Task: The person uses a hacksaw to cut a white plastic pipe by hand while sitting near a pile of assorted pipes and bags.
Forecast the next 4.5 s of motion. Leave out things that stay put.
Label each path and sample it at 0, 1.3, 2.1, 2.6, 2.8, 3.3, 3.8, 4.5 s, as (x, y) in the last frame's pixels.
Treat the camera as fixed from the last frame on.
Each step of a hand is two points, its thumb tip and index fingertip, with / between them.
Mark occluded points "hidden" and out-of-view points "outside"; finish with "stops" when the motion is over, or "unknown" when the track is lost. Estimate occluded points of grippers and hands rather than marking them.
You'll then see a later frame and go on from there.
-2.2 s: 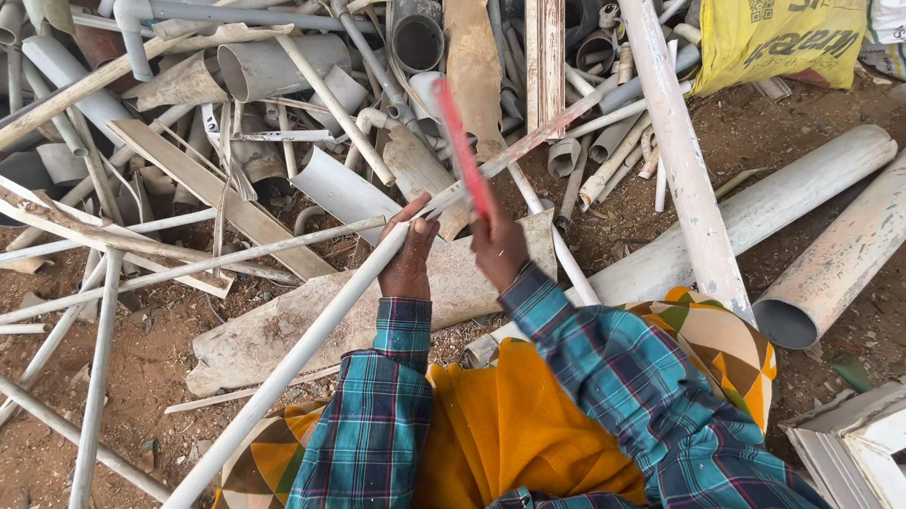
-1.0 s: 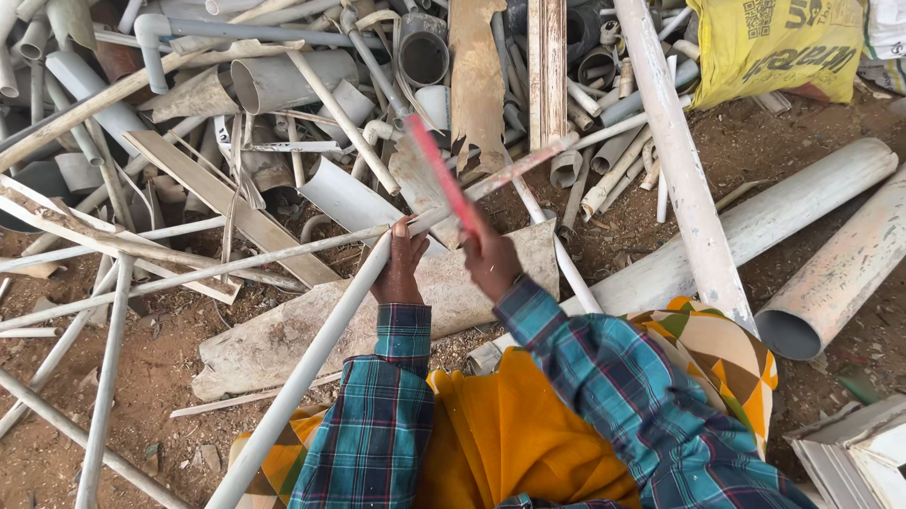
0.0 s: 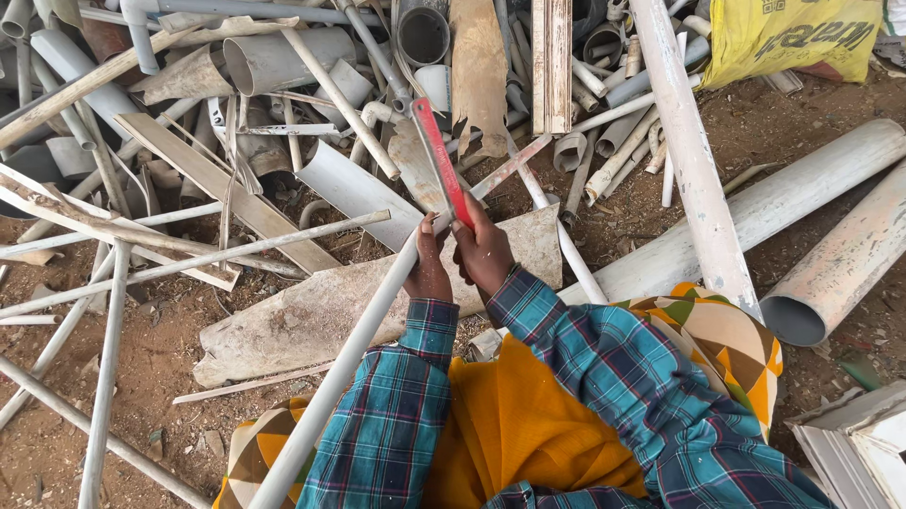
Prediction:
red hacksaw: (442, 163) (435, 179) (462, 214) (455, 209) (419, 210) (461, 212) (473, 221) (459, 214)
long bent white plastic pipe: (406, 257) (369, 255) (345, 263) (276, 253) (285, 250) (291, 256) (302, 260) (319, 264)
left hand: (421, 229)/(430, 219) (393, 218)/(397, 219) (365, 222)/(364, 200) (298, 215)/(304, 198) (312, 216)/(317, 202) (312, 209)/(322, 189) (328, 215)/(350, 200) (347, 213)/(370, 198)
right hand: (451, 230)/(461, 194) (469, 234)/(472, 197) (470, 258)/(473, 231) (458, 263)/(464, 231) (447, 271)/(449, 236) (465, 260)/(470, 233) (469, 257)/(474, 232) (457, 256)/(462, 226)

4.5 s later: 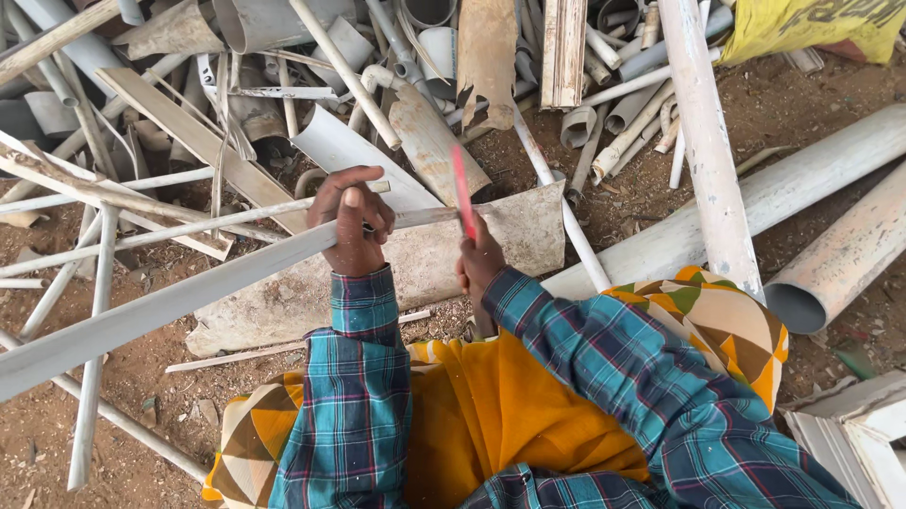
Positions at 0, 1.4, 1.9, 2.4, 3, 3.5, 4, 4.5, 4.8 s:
red hacksaw: (463, 192) (403, 194) (445, 198) (444, 196) (414, 194) (424, 203) (383, 206) (439, 204) (393, 193)
long bent white plastic pipe: (319, 239) (294, 241) (298, 245) (314, 241) (319, 247) (274, 250) (251, 237) (258, 238) (269, 228)
left hand: (349, 187)/(373, 172) (333, 196)/(364, 181) (342, 201)/(373, 187) (361, 205)/(391, 196) (360, 196)/(386, 190) (272, 192)/(298, 183) (266, 192)/(289, 184) (276, 187)/(302, 177) (292, 180)/(319, 173)
right hand: (460, 236)/(466, 205) (438, 261)/(437, 224) (458, 239)/(457, 214) (467, 225)/(463, 206) (457, 228)/(447, 210) (445, 249)/(443, 224) (423, 266)/(417, 231) (449, 245)/(444, 255) (432, 252)/(429, 265)

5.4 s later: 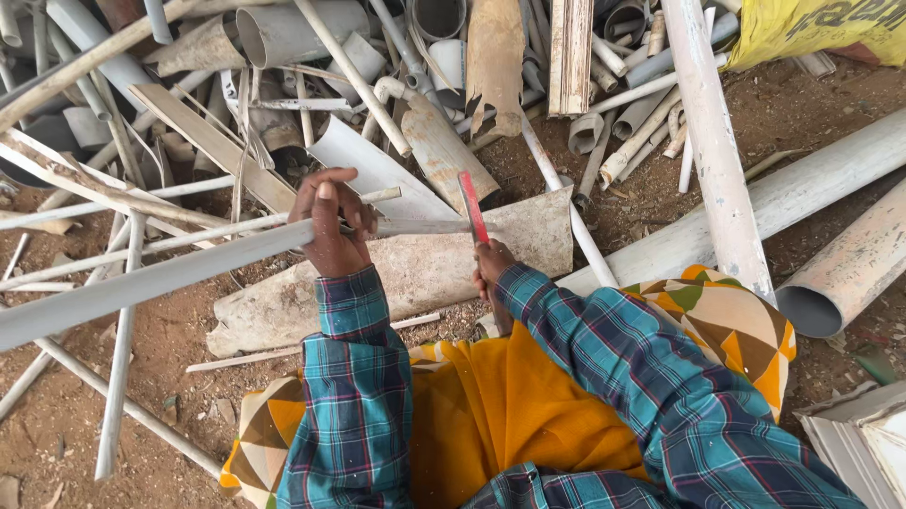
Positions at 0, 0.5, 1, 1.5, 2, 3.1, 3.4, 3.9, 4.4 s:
red hacksaw: (473, 209) (477, 213) (465, 213) (433, 205) (417, 218) (477, 218) (462, 215) (412, 214) (408, 217)
long bent white plastic pipe: (294, 236) (301, 236) (315, 236) (315, 259) (321, 262) (299, 242) (303, 254) (311, 260) (275, 253)
left hand: (320, 184)/(347, 178) (327, 188)/(353, 182) (341, 186)/(364, 181) (338, 208)/(359, 200) (345, 211)/(370, 208) (340, 210)/(364, 203) (341, 223)/(369, 218) (348, 227)/(375, 220) (276, 201)/(298, 192)
right hand: (472, 244)/(470, 255) (472, 248)/(470, 259) (460, 251)/(468, 236) (454, 252)/(451, 232) (464, 264)/(459, 243) (484, 251)/(482, 236) (478, 248)/(476, 229) (456, 253)/(450, 232) (439, 270)/(440, 239)

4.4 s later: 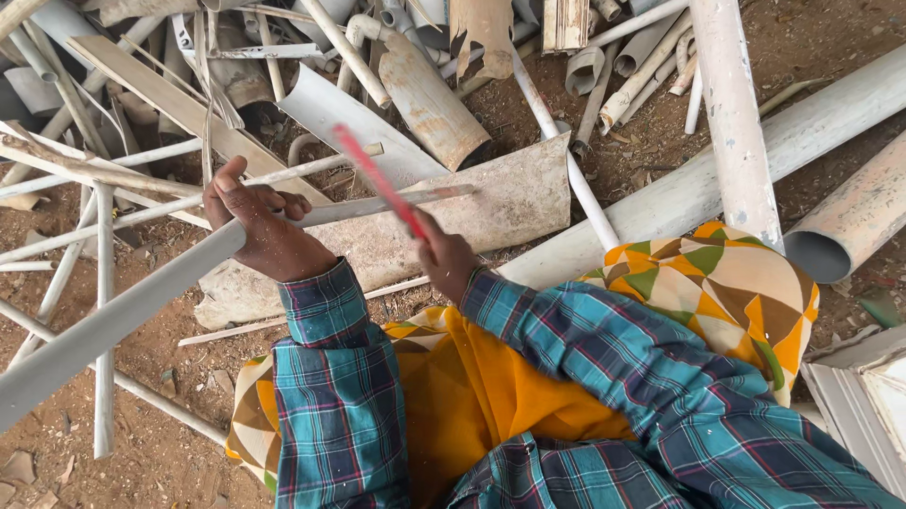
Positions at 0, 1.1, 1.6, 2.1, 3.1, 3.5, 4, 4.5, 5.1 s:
red hacksaw: (381, 184) (420, 184) (431, 177) (416, 184) (399, 192) (383, 193) (385, 193) (401, 183) (377, 142)
long bent white plastic pipe: (226, 240) (209, 241) (205, 244) (237, 221) (227, 242) (247, 239) (278, 242) (299, 254) (288, 267)
left hand: (216, 182)/(244, 169) (213, 186)/(241, 172) (202, 193)/(225, 182) (254, 168)/(223, 143) (237, 205)/(224, 197) (255, 195)/(261, 186) (284, 196)/(300, 188) (283, 207)/(311, 199) (256, 236)/(294, 215)
right hand: (421, 238)/(418, 205) (453, 233)/(450, 208) (448, 224)/(445, 199) (436, 229)/(433, 193) (428, 244)/(425, 207) (421, 249)/(420, 208) (417, 253)/(417, 213) (432, 233)/(432, 203) (428, 209)/(427, 163)

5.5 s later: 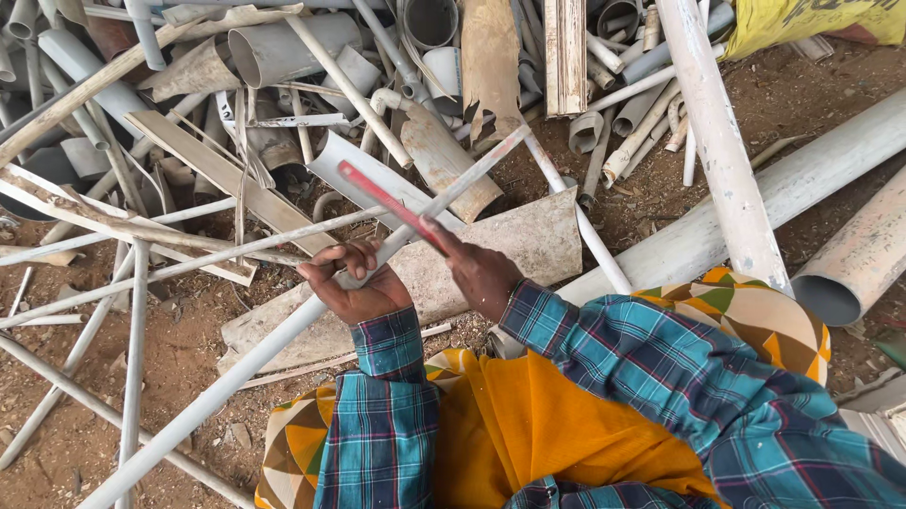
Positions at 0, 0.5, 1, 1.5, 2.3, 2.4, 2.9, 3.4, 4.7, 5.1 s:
red hacksaw: (392, 205) (451, 170) (471, 179) (427, 224) (430, 235) (428, 236) (427, 256) (443, 220) (399, 221) (397, 230)
long bent white plastic pipe: (311, 308) (331, 311) (298, 309) (273, 297) (268, 303) (257, 291) (316, 261) (306, 285) (299, 267) (296, 260)
left hand: (296, 279)/(337, 260) (316, 278)/(360, 260) (266, 287)/(312, 264) (262, 257)/(298, 250) (264, 257)/(290, 242) (252, 251)/(275, 233) (340, 223)/(349, 223) (301, 250)/(321, 241) (302, 232)/(322, 229) (308, 228)/(338, 225)
right hand: (458, 251)/(446, 200) (462, 232)/(461, 186) (482, 235)/(484, 188) (453, 271)/(450, 224) (455, 286)/(453, 239) (454, 289)/(449, 243) (447, 295)/(440, 255) (454, 276)/(455, 231) (442, 281)/(438, 231) (448, 275)/(439, 225)

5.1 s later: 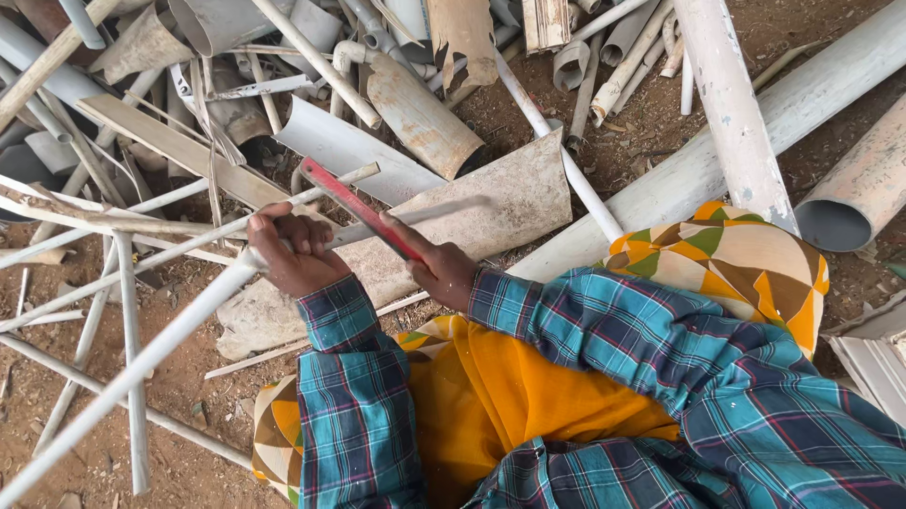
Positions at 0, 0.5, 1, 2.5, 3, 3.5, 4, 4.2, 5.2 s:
red hacksaw: (364, 212) (389, 181) (425, 201) (437, 192) (450, 199) (364, 205) (420, 191) (388, 201) (434, 201)
left hand: (256, 226)/(290, 219) (246, 236)/(293, 213) (231, 256)/(262, 230) (246, 242)/(282, 224) (236, 238)/(275, 224) (245, 224)/(283, 216) (241, 228)/(279, 221) (238, 227)/(277, 219) (283, 208)/(305, 206)
right hand: (424, 253)/(408, 202) (430, 239)/(425, 190) (433, 247)/(427, 200) (446, 238)/(441, 195) (463, 240)/(462, 199) (427, 249)/(412, 197) (434, 233)/(427, 191) (425, 245)/(411, 197) (441, 240)/(438, 194)

